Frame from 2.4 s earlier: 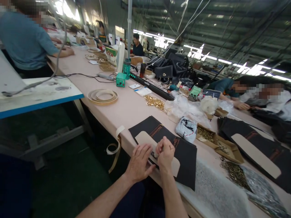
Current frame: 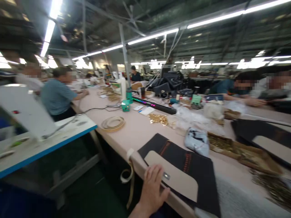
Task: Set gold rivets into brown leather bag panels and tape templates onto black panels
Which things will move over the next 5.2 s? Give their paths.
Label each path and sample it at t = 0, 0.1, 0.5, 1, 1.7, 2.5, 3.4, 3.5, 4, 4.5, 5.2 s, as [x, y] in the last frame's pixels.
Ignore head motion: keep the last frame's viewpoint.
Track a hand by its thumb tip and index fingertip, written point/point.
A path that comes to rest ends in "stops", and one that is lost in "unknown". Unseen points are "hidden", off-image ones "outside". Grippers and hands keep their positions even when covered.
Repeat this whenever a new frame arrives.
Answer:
curled tape strip with tan backing: [129, 173] [129, 173] [124, 169] [124, 182] [130, 194] [141, 216] [126, 182] [125, 180] [128, 177] stops
black panel with beige template and metal plate: [180, 171] [180, 171] [180, 171] [180, 171] [180, 171] [180, 171] [180, 171] [180, 171] [180, 171] [180, 171] [173, 165]
left hand: [166, 189]/[164, 170] [167, 192]/[164, 171] [127, 158]/[124, 152] [130, 155]/[130, 160] [157, 188]/[163, 191] [152, 192]/[151, 202] unknown

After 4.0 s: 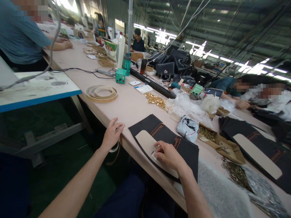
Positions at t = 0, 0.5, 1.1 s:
left hand: [123, 126]/[124, 125] [123, 126]/[123, 123] [122, 127]/[119, 121]
right hand: [157, 154]/[153, 148] [156, 154]/[154, 148] [157, 162]/[157, 147]

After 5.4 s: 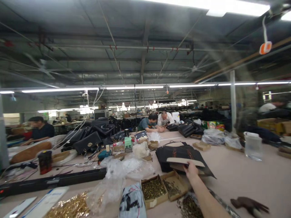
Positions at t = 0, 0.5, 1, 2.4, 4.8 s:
brown leather panel with black and beige back: [187, 162] [183, 196] outside hidden hidden
right hand: [188, 156]/[188, 158] [191, 202]/[194, 200] outside unknown

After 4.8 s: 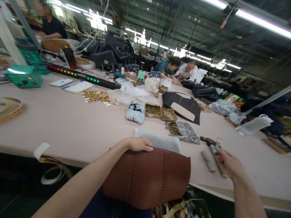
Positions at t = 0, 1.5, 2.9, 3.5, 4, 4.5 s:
brown leather panel with black and beige back: [148, 177] [148, 179] [144, 179] [145, 165] [153, 164] [161, 163]
silver utility knife: hidden [168, 151] [158, 151] [156, 148] stops
left hand: [154, 153]/[147, 154] [151, 152]/[157, 150] [146, 150]/[150, 151] [150, 154]/[153, 156] unknown

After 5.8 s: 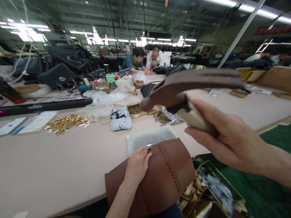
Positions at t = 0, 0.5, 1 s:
claw hammer: [193, 112] [199, 122] hidden
right hand: [186, 134]/[177, 106] [195, 127]/[192, 115] unknown

